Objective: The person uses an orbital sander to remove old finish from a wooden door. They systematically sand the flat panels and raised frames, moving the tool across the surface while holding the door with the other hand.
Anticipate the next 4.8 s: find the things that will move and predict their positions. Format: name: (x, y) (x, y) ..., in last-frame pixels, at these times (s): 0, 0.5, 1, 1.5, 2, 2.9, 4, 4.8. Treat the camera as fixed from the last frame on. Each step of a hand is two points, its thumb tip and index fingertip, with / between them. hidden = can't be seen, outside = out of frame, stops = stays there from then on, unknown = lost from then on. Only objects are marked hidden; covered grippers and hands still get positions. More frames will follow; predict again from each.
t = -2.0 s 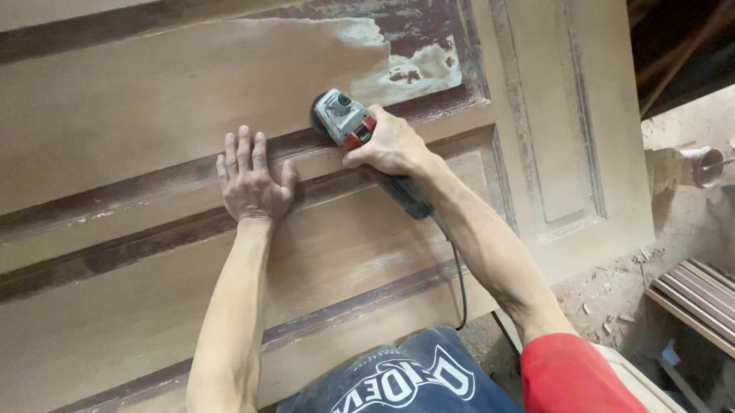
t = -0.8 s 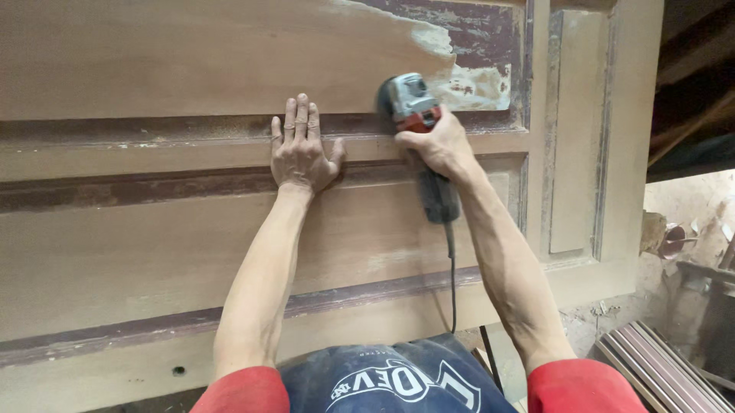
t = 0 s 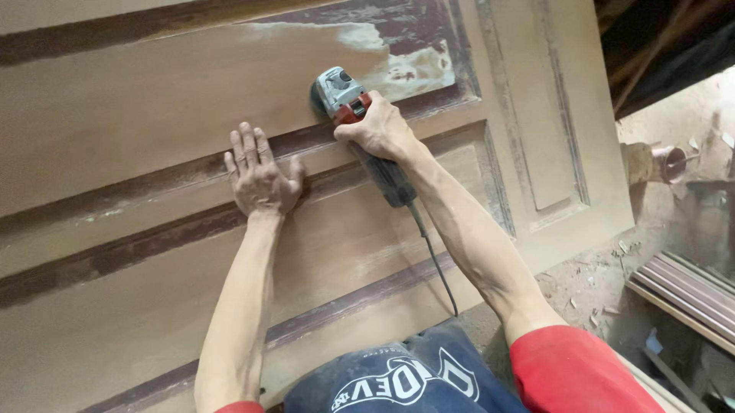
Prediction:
corded gray and red power sander: (358, 123) (455, 86) (449, 23) (442, 41) (468, 18) (476, 58) (439, 75) (353, 37)
left hand: (295, 160)/(254, 129) (349, 145)/(304, 116) (369, 141)/(330, 110) (374, 142)/(337, 109) stops
right hand: (340, 134)/(361, 107) (440, 95)/(444, 79) (432, 36)/(435, 29) (425, 55)/(427, 41) (451, 29)/(449, 21) (463, 68)/(462, 57) (420, 77)/(435, 64) (340, 47)/(350, 31)

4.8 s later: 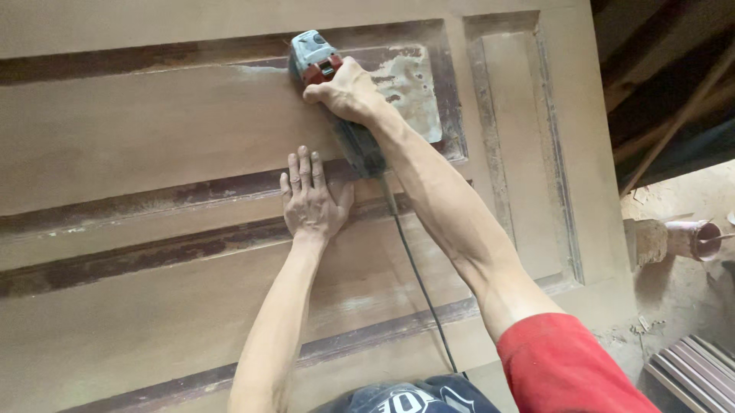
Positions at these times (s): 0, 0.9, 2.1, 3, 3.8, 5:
corded gray and red power sander: (330, 88) (391, 79) (426, 80) (399, 90) (440, 114) (444, 91)
right hand: (312, 97)/(330, 81) (371, 82)/(382, 79) (402, 81)/(415, 76) (377, 94)/(389, 84) (410, 127)/(417, 118) (420, 96)/(433, 89)

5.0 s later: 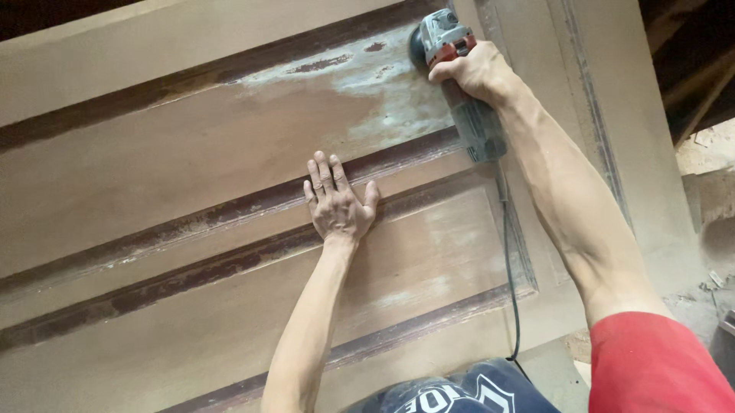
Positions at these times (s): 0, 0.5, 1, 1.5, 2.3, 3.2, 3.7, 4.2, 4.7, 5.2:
corded gray and red power sander: (457, 71) (315, 95) (246, 109) (416, 74) (274, 102) (452, 76) (375, 105) (365, 78) (461, 102) (362, 139)
left hand: (371, 185)/(330, 156) (332, 191)/(293, 165) (277, 201)/(242, 180) (278, 201)/(243, 179) (280, 202)/(245, 179) (280, 199)/(246, 178) (281, 199)/(251, 178) (279, 201)/(253, 180) (279, 201)/(254, 180) (274, 202)/(246, 178)
right hand: (432, 82)/(445, 71) (293, 108)/(307, 89) (227, 126)/(251, 91) (393, 79)/(409, 72) (256, 113)/(278, 93) (428, 74)/(443, 72) (353, 106)/(372, 101) (346, 88)/(367, 72) (440, 106)/(453, 101) (338, 146)/(350, 136)

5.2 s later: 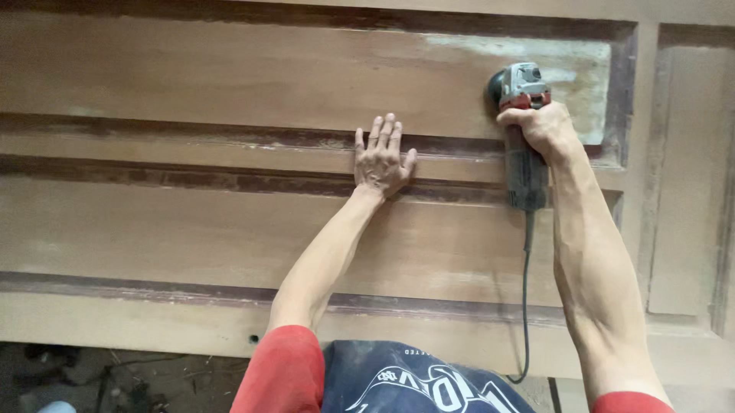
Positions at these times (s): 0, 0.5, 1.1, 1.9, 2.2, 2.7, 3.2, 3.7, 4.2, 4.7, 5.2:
corded gray and red power sander: (524, 120) (339, 71) (379, 68) (493, 70) (545, 75) (457, 59) (607, 80) (602, 104) (561, 102) (607, 124) (488, 129)
left hand: (406, 151)/(392, 121) (302, 144)/(279, 114) (301, 142)/(282, 111) (306, 145)/(288, 116) (369, 155)/(351, 119) (377, 156)/(358, 121) (375, 155)/(359, 121) (375, 154)/(359, 122) (376, 153)/(359, 123) (373, 151)/(360, 122) (378, 149)/(362, 115)
right hand: (501, 118)/(509, 115) (319, 74)/(346, 69) (355, 66)/(376, 68) (472, 66)/(483, 64) (521, 70)/(534, 76) (442, 64)/(465, 57) (584, 72)/(596, 75) (579, 95)/(590, 95) (541, 94)/(558, 99) (583, 115)/(593, 123) (467, 127)/(477, 122)

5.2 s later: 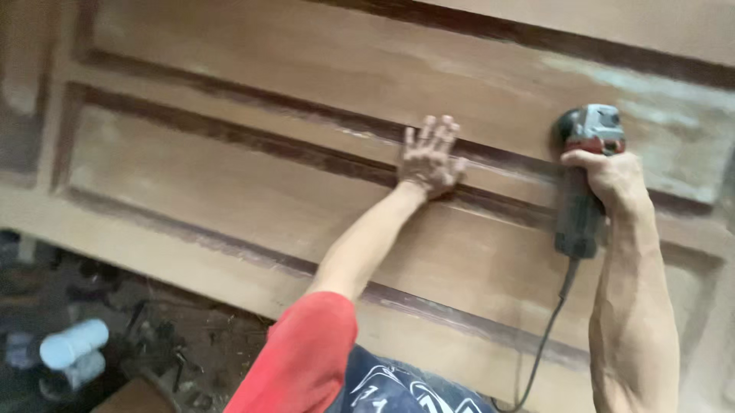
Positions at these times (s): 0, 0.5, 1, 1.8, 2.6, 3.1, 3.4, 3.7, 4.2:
corded gray and red power sander: (587, 166) (396, 139) (127, 154) outside outside outside outside outside outside
left hand: (460, 161)/(452, 125) (316, 169)/(301, 134) (109, 202)/(108, 191) outside outside outside stops
right hand: (565, 160)/(575, 157) (374, 130)/(390, 124) (109, 153)/(126, 146) outside outside outside outside outside outside

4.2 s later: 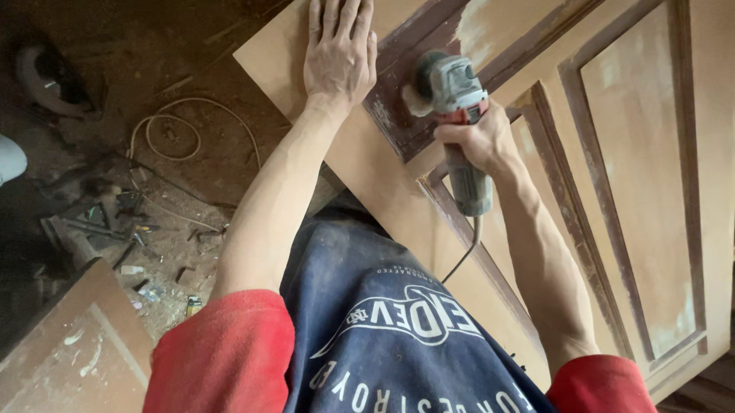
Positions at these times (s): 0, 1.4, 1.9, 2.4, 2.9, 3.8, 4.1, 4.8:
corded gray and red power sander: (463, 123) (441, 125) (438, 116) (497, 77) (456, 97) (446, 105) (437, 116) (492, 89)
right hand: (432, 140)/(440, 120) (428, 130)/(441, 101) (422, 126)/(435, 102) (469, 91)/(475, 68) (441, 114)/(461, 73) (432, 118)/(456, 92) (421, 130)/(446, 112) (471, 100)/(483, 81)

